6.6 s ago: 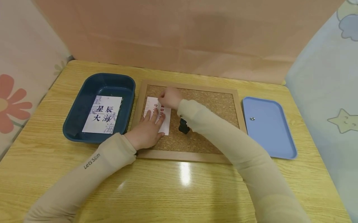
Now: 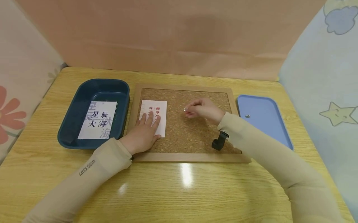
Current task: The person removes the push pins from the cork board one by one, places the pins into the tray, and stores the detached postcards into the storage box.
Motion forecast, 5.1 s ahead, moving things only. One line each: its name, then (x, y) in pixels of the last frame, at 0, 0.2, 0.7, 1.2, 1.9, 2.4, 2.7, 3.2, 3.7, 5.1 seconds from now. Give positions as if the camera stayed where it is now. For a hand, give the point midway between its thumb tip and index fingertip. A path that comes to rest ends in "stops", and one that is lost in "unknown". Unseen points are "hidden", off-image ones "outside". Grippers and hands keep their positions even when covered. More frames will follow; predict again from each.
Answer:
silver push pin: (185, 110) (188, 111) (202, 113) (215, 111) (239, 115) (249, 122) (251, 124) stops
right hand: (188, 109) (192, 110) (206, 112) (221, 111) (244, 114) (255, 121) (257, 124) (255, 125) (258, 122) (221, 113)

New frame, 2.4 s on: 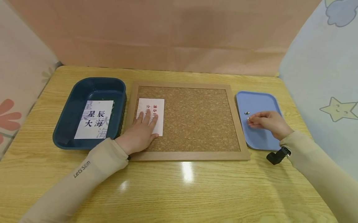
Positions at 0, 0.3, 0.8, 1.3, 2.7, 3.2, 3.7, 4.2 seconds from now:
right hand: (254, 118) (256, 121) (254, 123) (258, 120) (219, 111) (205, 107) (188, 104) (174, 103)

